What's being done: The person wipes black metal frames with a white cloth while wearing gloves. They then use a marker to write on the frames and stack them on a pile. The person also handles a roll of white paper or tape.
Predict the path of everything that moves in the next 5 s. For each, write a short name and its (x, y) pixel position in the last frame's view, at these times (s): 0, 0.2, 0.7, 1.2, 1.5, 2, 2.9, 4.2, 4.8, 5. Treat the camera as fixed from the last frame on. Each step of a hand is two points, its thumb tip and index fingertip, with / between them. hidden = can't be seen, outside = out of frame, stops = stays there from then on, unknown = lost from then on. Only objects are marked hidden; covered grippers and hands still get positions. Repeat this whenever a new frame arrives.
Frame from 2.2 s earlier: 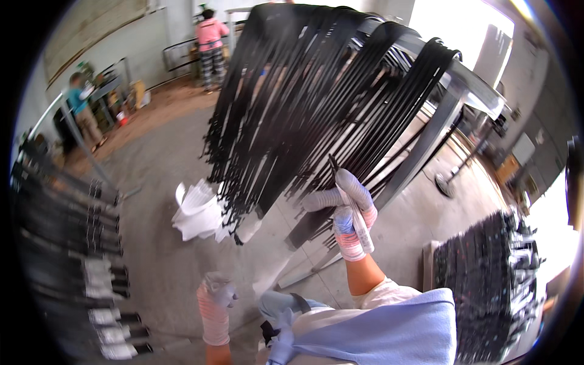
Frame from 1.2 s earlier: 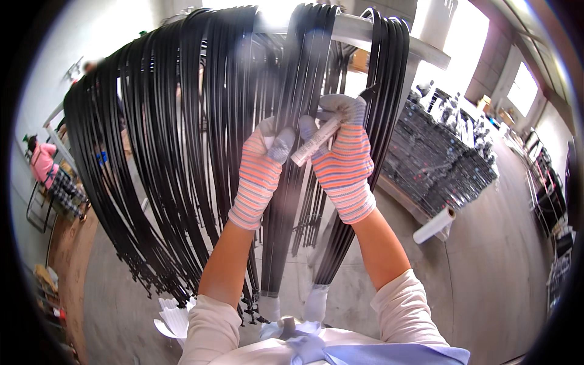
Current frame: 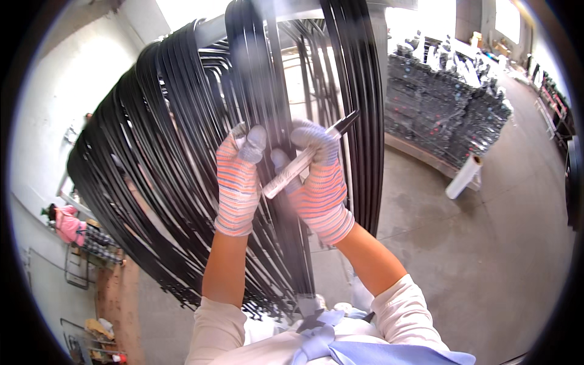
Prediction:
white marker with black tip: (306, 160) (293, 175) (294, 195) (301, 197) (317, 193) (336, 196) (376, 223) (288, 123) (310, 191) (310, 193)
white marker cap: (240, 143) (232, 148) (236, 150) (242, 151) (255, 150) (258, 164) (254, 169) (256, 182) (271, 184) (270, 186)
bundle of black metal frames with white-wrapped end: (272, 146) (270, 143) (272, 152) (278, 154) (286, 146) (281, 135) (291, 190) (272, 122) (289, 134) (285, 137)
left hand: (258, 130)/(258, 129) (252, 132)/(248, 130) (255, 137)/(247, 133) (264, 136)/(263, 138) (279, 138)/(275, 138) (283, 151)/(283, 137) (261, 175)/(272, 159) (273, 174)/(269, 167) (284, 177)/(284, 171) (285, 180)/(283, 172)
right hand: (280, 158)/(297, 135) (273, 172)/(288, 154) (278, 195)/(288, 180) (287, 198)/(295, 182) (305, 187)/(310, 177) (315, 182)/(322, 176) (357, 202)/(374, 193) (282, 135)/(274, 118) (297, 184)/(302, 171) (298, 188)/(303, 175)

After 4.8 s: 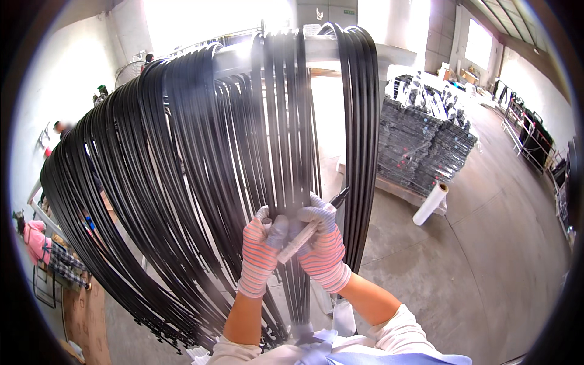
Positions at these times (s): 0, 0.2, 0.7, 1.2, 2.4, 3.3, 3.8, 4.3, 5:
white marker with black tip: (308, 231) (309, 233) (313, 242) (337, 233) (410, 189) (398, 191) (396, 191) (398, 190) (392, 213)
white marker cap: (266, 224) (265, 226) (262, 229) (263, 234) (337, 201) (327, 202) (327, 203) (328, 204) (333, 202)
bundle of black metal frames with white-wrapped end: (290, 178) (285, 181) (279, 185) (267, 190) (272, 172) stops
left hand: (283, 218)/(277, 210) (283, 221)/(275, 212) (283, 226)/(276, 212) (281, 235)/(273, 221) (358, 193)/(348, 179) (349, 196)/(336, 185) (349, 197)/(338, 185) (350, 198)/(337, 185) (352, 198)/(348, 184)
right hand: (294, 224)/(302, 214) (295, 228)/(303, 217) (301, 238)/(307, 227) (328, 225)/(335, 214) (389, 173)/(395, 158) (362, 163)/(375, 154) (360, 163)/(372, 154) (366, 159)/(377, 153) (380, 182)/(384, 174)

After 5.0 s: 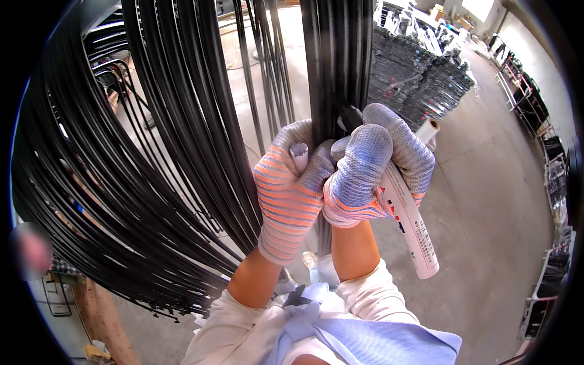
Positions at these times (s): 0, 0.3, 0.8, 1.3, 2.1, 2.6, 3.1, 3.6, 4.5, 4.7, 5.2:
white marker with black tip: (394, 187) (388, 191) hidden hidden hidden hidden hidden hidden hidden (426, 238) (383, 270)
white marker cap: (299, 155) (305, 153) (308, 154) (307, 153) (309, 153) (310, 153) (312, 152) (312, 151) (306, 151) (301, 160) (270, 182)
left hand: (329, 149)/(321, 126) (346, 152)/(322, 122) (350, 157)/(328, 124) (337, 152)/(330, 125) unknown

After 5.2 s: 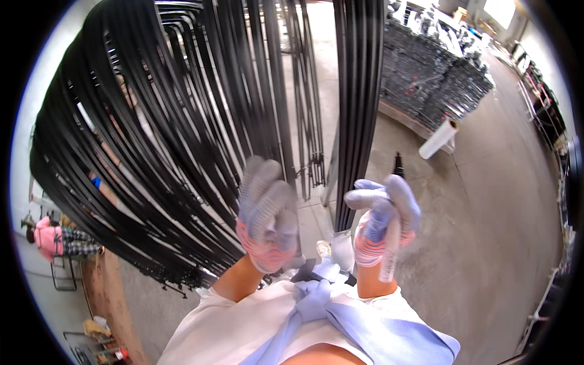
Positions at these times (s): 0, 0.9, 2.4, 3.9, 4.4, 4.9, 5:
white marker with black tip: (394, 224) (304, 230) (310, 236) (253, 165) (302, 214) (316, 230) (323, 238)
white marker cap: (296, 141) (252, 173) hidden (215, 142) (227, 169) (236, 185) (238, 189)
bundle of black metal frames with white-wrapped end: (254, 105) (265, 99) (297, 103) stops
bunch of unwrapped black metal frames: hidden hidden (193, 152) (238, 182) (244, 154) (255, 178) (259, 189)
left hand: (304, 222)/(292, 186) (266, 160)/(263, 152) (253, 221)/(245, 204) (236, 147)/(229, 144) (237, 171)/(238, 147) (244, 186)/(257, 170) (243, 191)/(255, 174)
right hand: (380, 209)/(396, 176) (278, 230)/(284, 213) (280, 222)/(282, 213) (242, 140)/(233, 130) (281, 193)/(288, 175) (302, 212)/(300, 200) (311, 222)/(311, 216)

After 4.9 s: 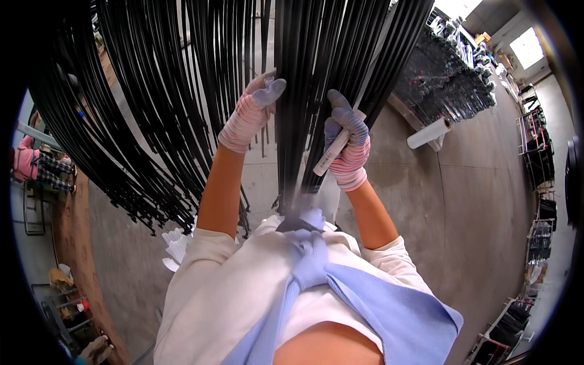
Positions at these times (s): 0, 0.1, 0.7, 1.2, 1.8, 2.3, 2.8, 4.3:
white marker with black tip: (339, 143) (346, 151) (336, 206) (311, 220) (296, 209) (277, 203) (256, 199) (203, 148)
white marker cap: (269, 83) (266, 90) (258, 155) (253, 203) (248, 198) (183, 183) (170, 147) (150, 152)
bunch of unwrapped black metal frames: (299, 73) (299, 85) stops
left hand: (280, 82)/(292, 76) (275, 90)/(285, 83) (262, 173)/(265, 157) (269, 208)/(272, 196) (252, 210)/(255, 183) (186, 185)/(193, 172) (176, 144)/(178, 131) (146, 161)/(163, 148)
right hand: (329, 122)/(331, 109) (335, 134)/(341, 124) (325, 196)/(327, 175) (295, 210)/(296, 187) (295, 196)/(279, 190) (276, 189)/(262, 185) (254, 190)/(246, 190) (182, 154)/(184, 131)

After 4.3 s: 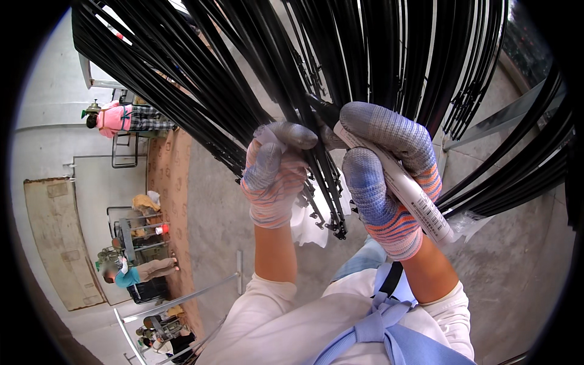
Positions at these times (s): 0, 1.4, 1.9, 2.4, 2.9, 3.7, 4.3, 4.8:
white marker with black tip: (391, 171) (388, 172) (387, 174) (431, 225) (434, 278) (403, 300) (384, 290) (394, 286)
white marker cap: (266, 137) (271, 135) (269, 136) (313, 188) (344, 226) (301, 241) (339, 268) (333, 272)
left hand: (257, 154)/(292, 132) (266, 151)/(299, 141) (258, 151)/(292, 142) (264, 165)/(297, 146) (354, 237)/(360, 200) (300, 252)/(320, 217) (337, 279)/(340, 261) (312, 265)/(347, 279)
right hand: (341, 170)/(351, 118) (346, 163)/(356, 120) (351, 157)/(358, 118) (410, 212)/(411, 181) (410, 269)/(417, 237) (389, 299)/(388, 249) (370, 285)/(362, 263) (372, 273)/(372, 262)

